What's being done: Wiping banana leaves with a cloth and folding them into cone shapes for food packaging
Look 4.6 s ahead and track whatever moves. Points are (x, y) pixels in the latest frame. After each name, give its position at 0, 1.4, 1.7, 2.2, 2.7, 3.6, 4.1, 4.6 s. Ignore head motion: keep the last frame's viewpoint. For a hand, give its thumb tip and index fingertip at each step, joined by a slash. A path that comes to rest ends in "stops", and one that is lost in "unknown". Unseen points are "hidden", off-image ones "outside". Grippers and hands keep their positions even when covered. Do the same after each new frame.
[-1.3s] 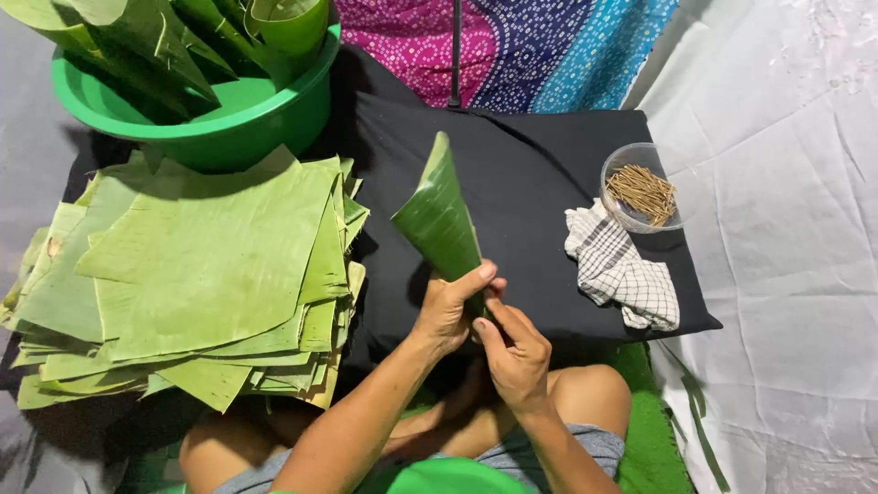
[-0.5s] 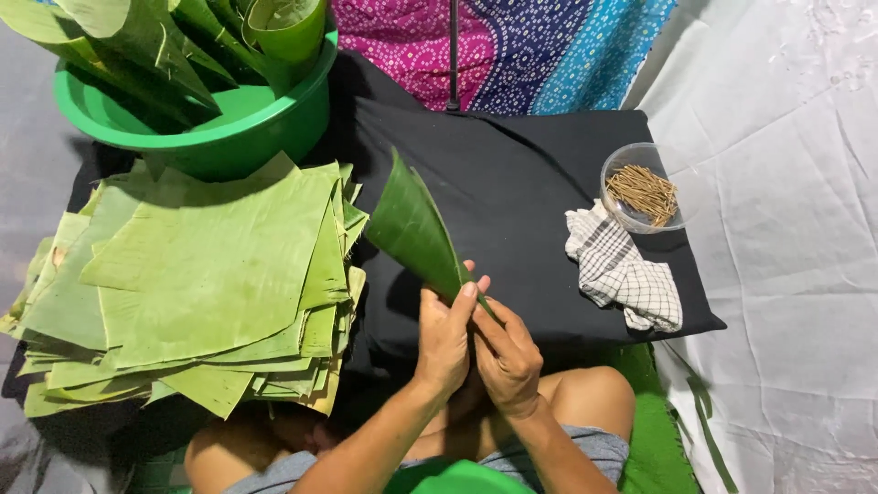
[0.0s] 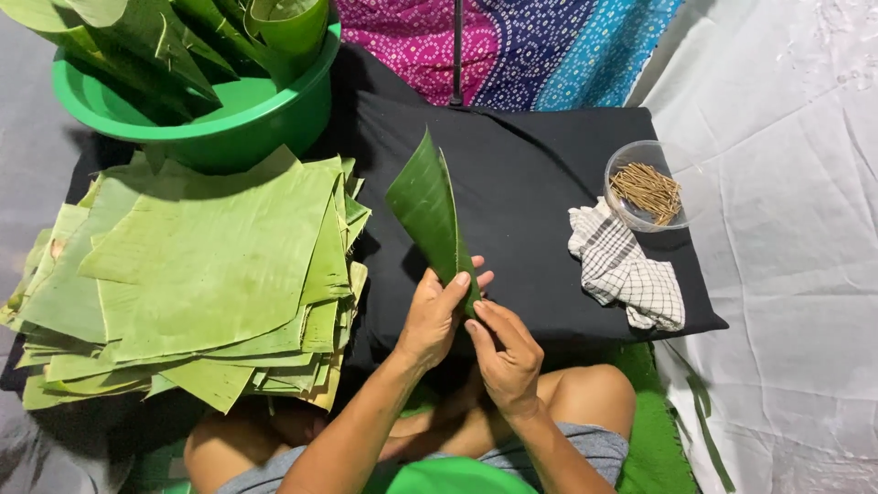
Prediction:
dark green banana leaf cone: (434, 220) (448, 215) (480, 224) (473, 230) (472, 222) (459, 224) (454, 218) (454, 218)
left hand: (462, 279)/(469, 260) (483, 288)/(464, 254) (482, 297)/(454, 248) (474, 289)/(453, 252) (465, 284)/(447, 247) (459, 285)/(441, 253) stops
right hand: (472, 326)/(478, 306) (482, 312)/(497, 294) (506, 289)/(499, 275) (662, 204)/(663, 196) (631, 210)/(628, 201) (658, 200)/(659, 201) (655, 205)/(655, 196) (652, 191)/(655, 183)

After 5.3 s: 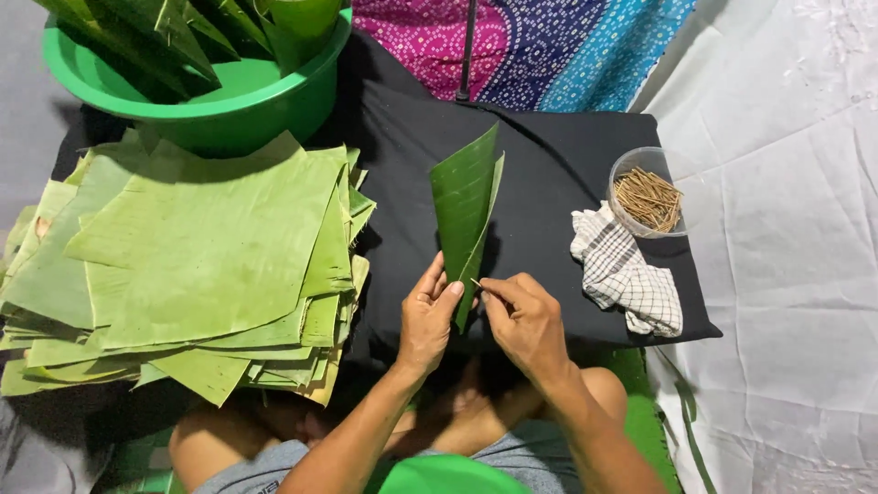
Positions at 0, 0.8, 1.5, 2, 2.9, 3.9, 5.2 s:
dark green banana leaf cone: (464, 217) (459, 217) (451, 215) (447, 218) (430, 213) (424, 226) (410, 243)
left hand: (461, 283)/(443, 251) (463, 283)/(441, 249) (465, 290)/(440, 254) (459, 294)/(438, 262) (466, 272)/(420, 242) (446, 242)/(370, 191) (460, 273)/(430, 223)
right hand: (489, 293)/(481, 284) (485, 299)/(476, 292) (474, 297)/(472, 293) (472, 294)/(469, 292) (469, 296)/(462, 297) (492, 290)/(489, 288) (475, 317)/(474, 316)

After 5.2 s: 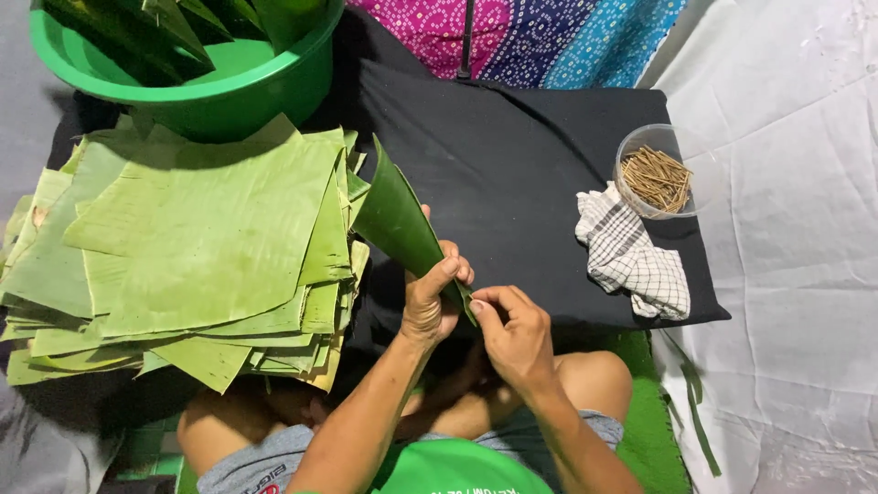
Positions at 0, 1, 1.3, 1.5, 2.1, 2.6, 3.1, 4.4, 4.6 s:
dark green banana leaf cone: (406, 231) (402, 237) (397, 248) (389, 251) (390, 246) (392, 248) (397, 248) (399, 241) (423, 219)
left hand: (457, 260)/(426, 209) (466, 279)/(438, 242) (466, 276)/(437, 248) (465, 278)/(442, 251) (462, 281)/(442, 253) (466, 278)/(447, 254) (471, 281)/(458, 264) (465, 279)/(459, 267) (462, 272)/(455, 253)
right hand: (474, 305)/(473, 303) (483, 300)/(477, 295) (489, 296)/(483, 285) (491, 295)/(484, 285) (487, 297)/(480, 289) (487, 300)/(480, 291) (489, 302)/(486, 292) (461, 303)/(488, 261) (459, 300)/(481, 257)

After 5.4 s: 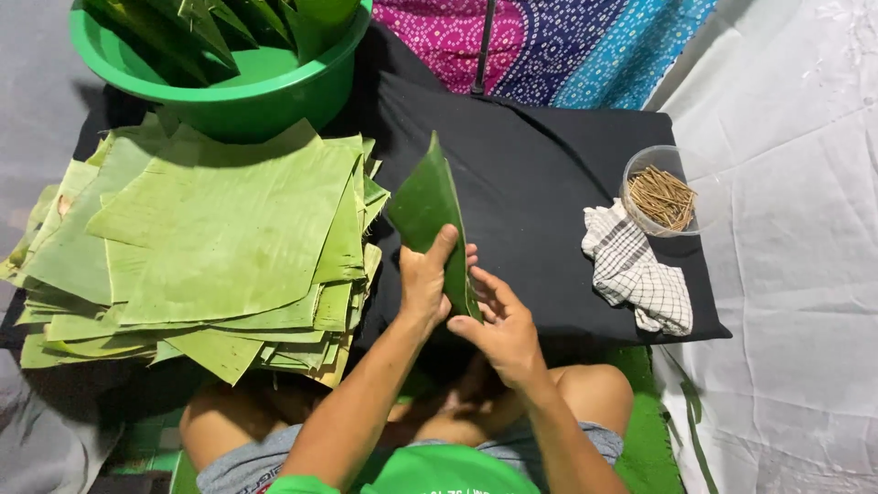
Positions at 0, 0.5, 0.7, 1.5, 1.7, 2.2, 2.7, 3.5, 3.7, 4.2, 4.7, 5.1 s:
dark green banana leaf cone: (434, 220) (433, 219) (433, 213) (462, 229) (486, 277) (521, 341) (519, 358) (508, 359) (494, 344) (527, 278) (485, 241) (491, 237)
left hand: (452, 227)/(440, 227) (453, 212)/(440, 218) (456, 213)/(436, 219) (499, 285)/(482, 244) (498, 342)/(480, 251) (517, 355)/(494, 270) (506, 365)/(513, 286) (502, 352)/(527, 337) (485, 339)/(517, 337) (500, 335)/(469, 249) (473, 247)/(465, 216) (476, 267)/(467, 232)
right hand: (448, 325)/(475, 271) (515, 283)/(491, 275) (473, 310)/(480, 286) (470, 316)/(481, 282) (492, 320)/(483, 293) (492, 324)/(486, 296) (501, 341)/(499, 311) (500, 324)/(508, 280) (502, 337)/(511, 300) (536, 313)/(542, 287) (498, 271)/(507, 250) (499, 269)/(498, 250)

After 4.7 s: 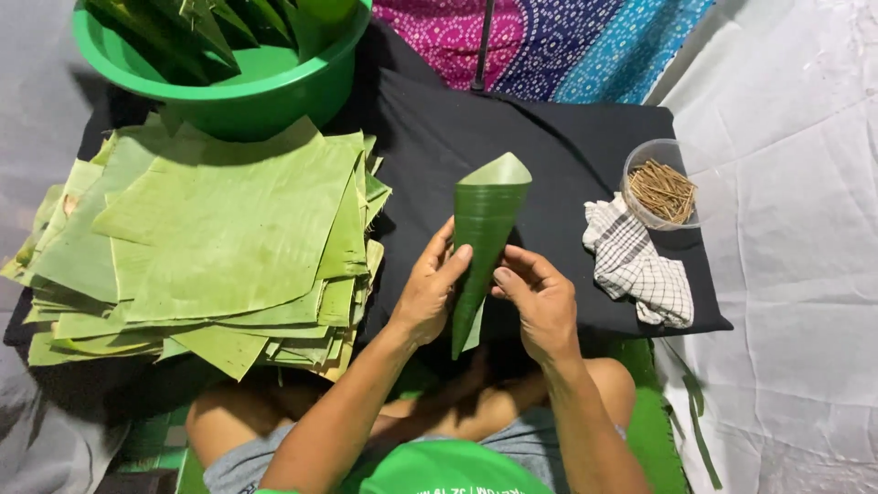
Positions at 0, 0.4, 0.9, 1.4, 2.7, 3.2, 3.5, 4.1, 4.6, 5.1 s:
dark green banana leaf cone: (483, 240) (489, 236) (485, 238) (426, 206) outside outside outside outside outside outside
wide banana leaf cone: (189, 27) (189, 27) (189, 27) (189, 27) (189, 27) (189, 27) (189, 27) (189, 27) (157, 7) outside
left hand: (471, 247)/(463, 216) (475, 267)/(465, 232) (480, 289)/(462, 236) (446, 269)/(402, 176) (270, 17)/outside (246, 31)/(205, 5) (249, 28)/(217, 10) (238, 14)/outside (211, 57)/(218, 37) (192, 56)/(198, 63)
right hand: (496, 270)/(506, 249) (497, 269)/(496, 249) (491, 282)/(494, 251) (469, 273)/(463, 215) outside outside (232, 4)/outside (239, 10)/outside (238, 26)/outside (239, 34)/(245, 16)

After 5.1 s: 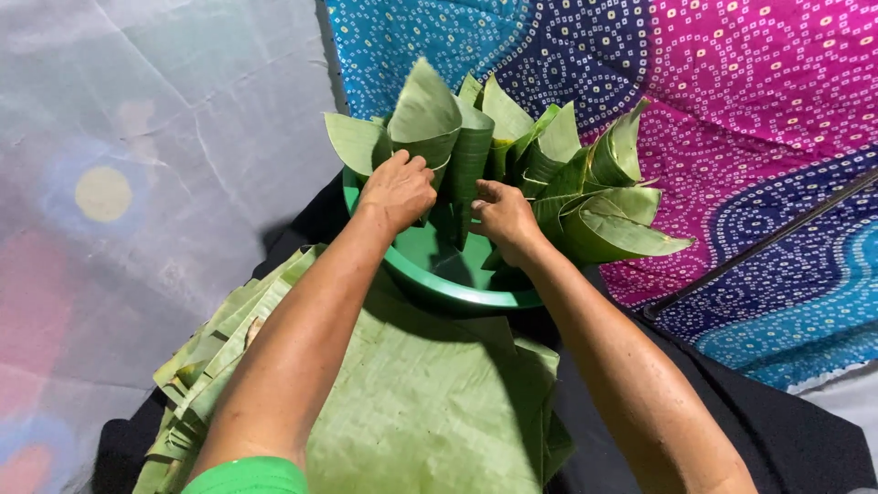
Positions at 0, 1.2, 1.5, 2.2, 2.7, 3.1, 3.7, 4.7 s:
dark green banana leaf cone: (468, 158) (452, 197) (453, 194) (456, 184) (464, 203) stops
wide banana leaf cone: (424, 133) (435, 154) (405, 142) (403, 163) stops
yellow-green banana leaf cone: (362, 151) (414, 224) (426, 227) (414, 234) stops
flat light green banana leaf sheet: (428, 409) (428, 409) (428, 409) (428, 409) (428, 409) (428, 409) (409, 432) (482, 490)
left hand: (415, 189)/(414, 195) (412, 215)/(404, 193) (391, 196)/(396, 176) (358, 158)/(355, 141) (383, 321)/(383, 289) (359, 402)/(350, 358) (352, 407)/(345, 361) (382, 483)/(389, 423)
right hand: (472, 200)/(480, 180) (463, 208)/(460, 164) (440, 195)/(425, 150) (484, 196)/(481, 191) (542, 309)/(534, 285) (544, 414)/(550, 385) (541, 433)/(554, 401) outside/(618, 490)

